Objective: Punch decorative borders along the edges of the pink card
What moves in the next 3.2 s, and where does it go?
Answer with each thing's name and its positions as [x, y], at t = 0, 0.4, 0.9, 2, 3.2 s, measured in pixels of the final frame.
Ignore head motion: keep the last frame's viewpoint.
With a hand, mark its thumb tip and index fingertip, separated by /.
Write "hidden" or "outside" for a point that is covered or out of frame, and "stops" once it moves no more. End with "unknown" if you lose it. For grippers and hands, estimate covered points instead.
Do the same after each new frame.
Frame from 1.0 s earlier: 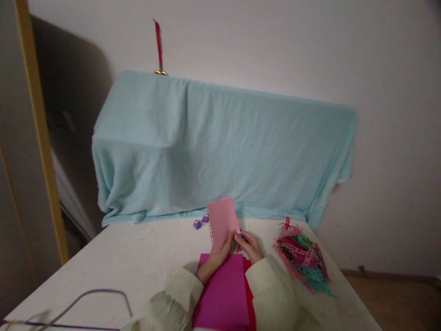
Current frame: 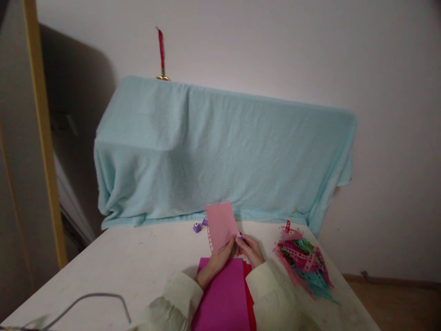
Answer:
left hand: [233, 240]/[238, 237] [230, 236]/[236, 235] [222, 243]/[228, 235] [222, 248]/[234, 241] [237, 238]/[240, 255]

